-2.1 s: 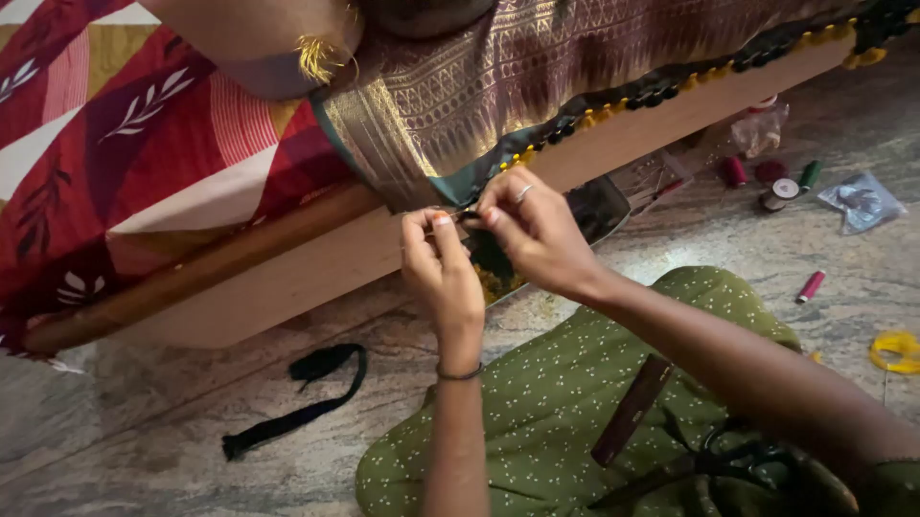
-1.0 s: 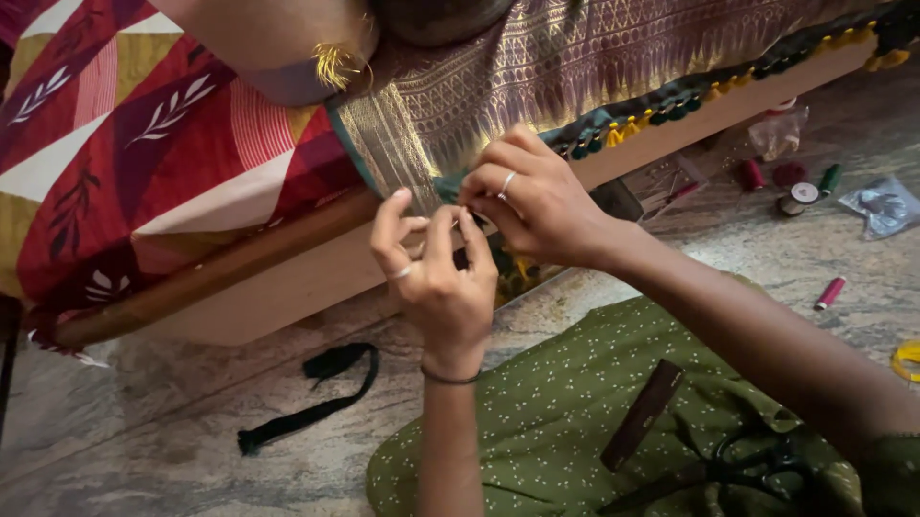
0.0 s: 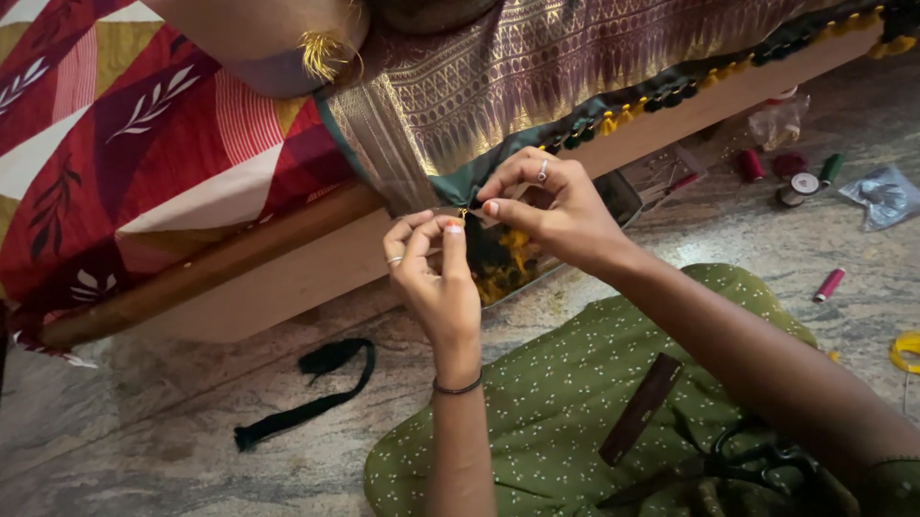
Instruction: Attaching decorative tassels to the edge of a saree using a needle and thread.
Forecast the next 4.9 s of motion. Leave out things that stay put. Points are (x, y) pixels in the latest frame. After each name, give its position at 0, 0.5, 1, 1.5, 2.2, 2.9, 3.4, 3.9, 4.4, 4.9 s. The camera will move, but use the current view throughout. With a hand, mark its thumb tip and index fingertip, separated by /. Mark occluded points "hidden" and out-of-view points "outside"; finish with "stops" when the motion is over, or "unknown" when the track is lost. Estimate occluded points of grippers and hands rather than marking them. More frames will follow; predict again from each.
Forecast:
black-handled metal scissors: (712, 465) (712, 465) (712, 465) (712, 465) (712, 465) (721, 446) (628, 292) (610, 288) (616, 289) (639, 257)
dark green silk thread bundle: (484, 247) (489, 248) (491, 251) (504, 243) (503, 228) (499, 233) (491, 241) (498, 247) (500, 244) (490, 232)
left hand: (454, 223)/(457, 225) (462, 227)/(461, 227) (467, 212)/(465, 211) (473, 212)/(496, 239) (470, 213)/(450, 179) (455, 215)/(451, 223) (443, 222)/(452, 222) (453, 223)/(457, 227) (456, 222)/(458, 225) (470, 203)/(465, 193)
right hand: (491, 208)/(487, 202) (494, 205)/(490, 200) (487, 207)/(486, 207) (502, 167)/(499, 170) (535, 216)/(535, 202) (784, 456)/(754, 434) (679, 336)/(681, 338) (652, 332)/(667, 343) (650, 328)/(661, 344) (687, 297)/(694, 311)

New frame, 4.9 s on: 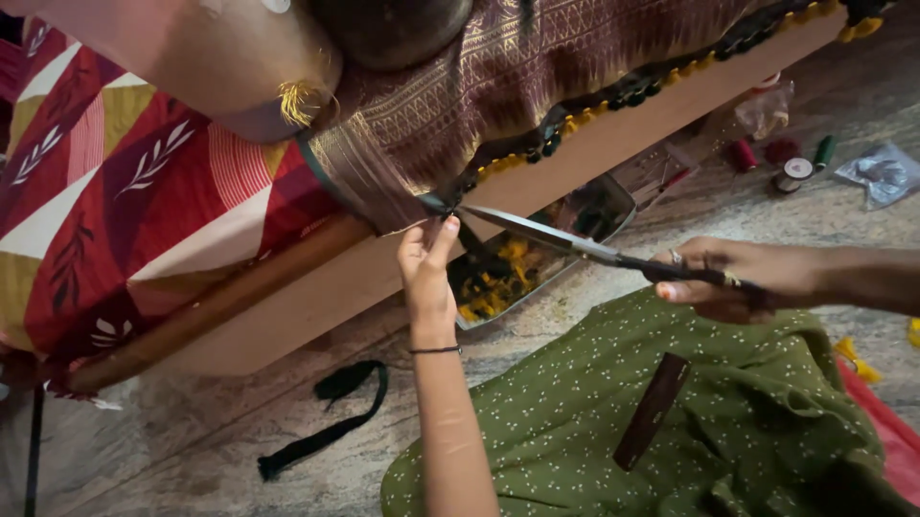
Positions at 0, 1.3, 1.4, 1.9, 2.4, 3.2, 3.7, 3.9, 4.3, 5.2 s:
black-handled metal scissors: (611, 258) (606, 266) (604, 254) (600, 206) (587, 193) (607, 190) (602, 193) (595, 196) (576, 199) (585, 202)
dark green silk thread bundle: (474, 247) (467, 258) (468, 251) (477, 281) (464, 271) (458, 259) (485, 291) (482, 285) (484, 284) (489, 276)
left hand: (451, 222)/(446, 213) (449, 228)/(445, 212) (438, 222)/(452, 220) (450, 238)/(466, 231) (446, 243)/(461, 233) (430, 224)/(446, 235) (451, 240)/(467, 232) (452, 243)/(470, 232) (458, 243)/(474, 235) (464, 235)/(478, 235)
right hand: (668, 292)/(678, 304) (661, 295)/(681, 308) (658, 289)/(681, 295) (665, 252)/(643, 202) (642, 235)/(627, 186) (685, 235)/(657, 165) (674, 236)/(651, 184) (662, 240)/(646, 199) (642, 238)/(657, 200) (650, 252)/(653, 204)

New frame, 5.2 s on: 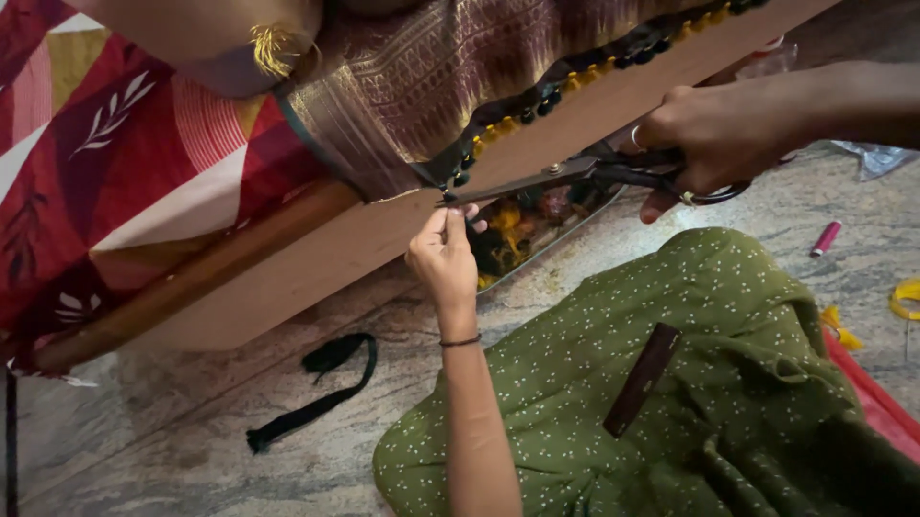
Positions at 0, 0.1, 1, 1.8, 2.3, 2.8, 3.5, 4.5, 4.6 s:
black-handled metal scissors: (582, 169) (584, 167) (704, 428) stops
dark green silk thread bundle: (480, 250) (478, 249) (503, 284) (530, 403) (488, 472) stops
maroon and gold saree: (489, 60) (489, 60) (489, 60) (465, 105) (451, 84) (447, 60) (493, 23) (525, 27) (526, 29)
left hand: (453, 207)/(468, 207) (453, 208)/(466, 208) (461, 255)/(478, 244) (436, 207)/(428, 202) (348, 191)/(379, 201) (388, 191)/(397, 191) (428, 209)/(434, 216) (403, 212)/(419, 197) (403, 211)/(422, 199)
right hand: (649, 222)/(652, 172) (655, 221)/(664, 181) (541, 322)/(532, 305) (582, 506)/(542, 491) outside unknown

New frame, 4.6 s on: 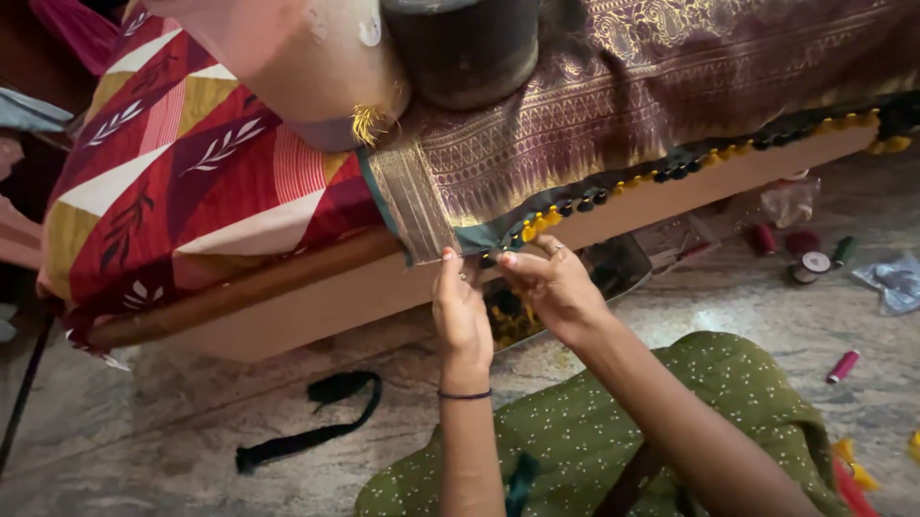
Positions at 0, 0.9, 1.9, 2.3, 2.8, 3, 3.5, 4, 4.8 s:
yellow silk thread bundle with needle: (914, 447) (914, 447) (914, 447) (914, 447) (914, 447) outside (837, 377) (645, 320) (451, 320)
maroon and gold saree: (582, 122) (569, 137) (548, 161) (440, 122) (593, 101) (593, 101) (593, 101) (593, 101) (534, 119)
left hand: (447, 255)/(465, 249) (514, 243)/(515, 230) (487, 261)/(537, 204) (457, 242)/(463, 235) (403, 292)/(404, 294) unknown
right hand: (512, 258)/(523, 235) (565, 239)/(559, 232) (610, 268)/(615, 258) (725, 362)/(727, 357) (863, 493)/(870, 501) (860, 495)/(859, 504) (805, 380)/(802, 380) (603, 304)/(604, 300) (450, 310)/(441, 286)

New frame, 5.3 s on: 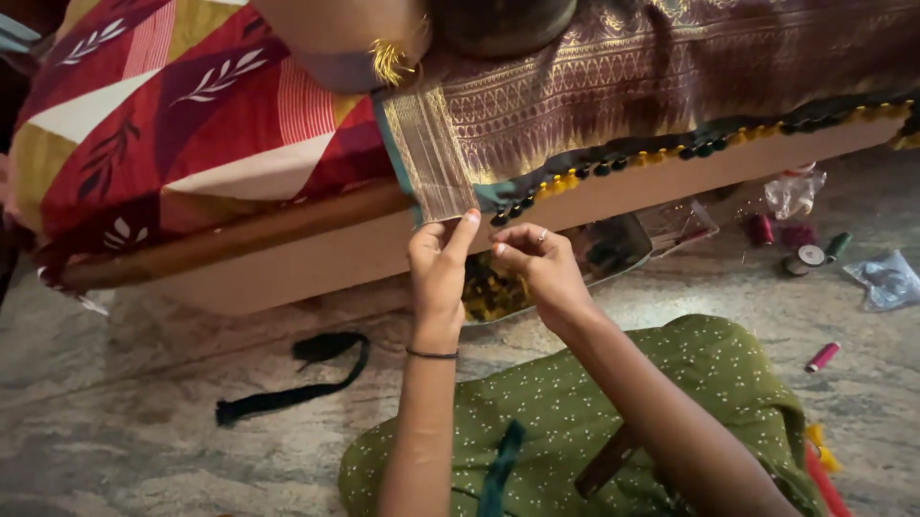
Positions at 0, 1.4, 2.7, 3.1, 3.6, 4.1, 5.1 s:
yellow silk thread bundle with needle: (496, 273) (515, 265) (509, 243) (523, 239) (518, 241) (514, 217) (503, 178)
maroon and gold saree: (589, 93) (577, 111) (588, 110) (609, 98) (613, 87) (614, 93) (647, 90)
left hand: (470, 215)/(475, 214) (476, 213)/(482, 215) (482, 211)/(489, 208) (496, 222)/(487, 199) (506, 212)/(517, 201) stops
right hand: (497, 247)/(495, 240) (502, 234)/(503, 232) (538, 224)/(545, 214) (536, 205)/(532, 201) (511, 182)/(513, 179) (507, 166)/(504, 165) (512, 92)/(512, 93)

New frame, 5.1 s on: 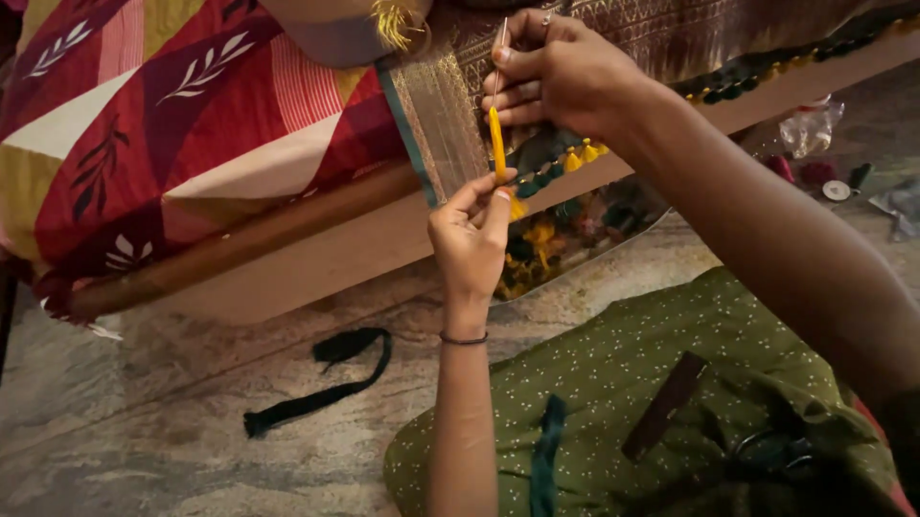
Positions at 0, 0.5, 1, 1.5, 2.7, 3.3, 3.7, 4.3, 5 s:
dark brown comb: (664, 406) (664, 406) (664, 406) (664, 406) (640, 155) (618, 173) (597, 230) (621, 211) (658, 394)
yellow silk thread bundle with needle: (499, 151) (514, 221) (494, 216) (510, 217) (512, 207) (511, 207) (512, 211) (523, 204) (515, 205)
maroon and gold saree: (632, 50) (572, 71) (576, 63) (580, 80) (566, 78) (581, 65) (588, 61) (600, 65) (580, 74)
left hand: (503, 189)/(510, 173) (495, 201)/(482, 209) (485, 213)/(474, 225) (498, 201)/(509, 206) (496, 180)/(508, 182) (497, 184)/(507, 187) (500, 185)/(513, 190) (514, 188)/(523, 196) (519, 209)/(529, 207)
right hand: (502, 55)/(503, 56) (558, 226)/(557, 233) (507, 194)/(498, 202) (513, 226)/(509, 223) (582, 195)/(560, 180) (581, 222)/(553, 207) (607, 235)/(589, 225) (589, 201)/(563, 203) (605, 338)/(588, 328)

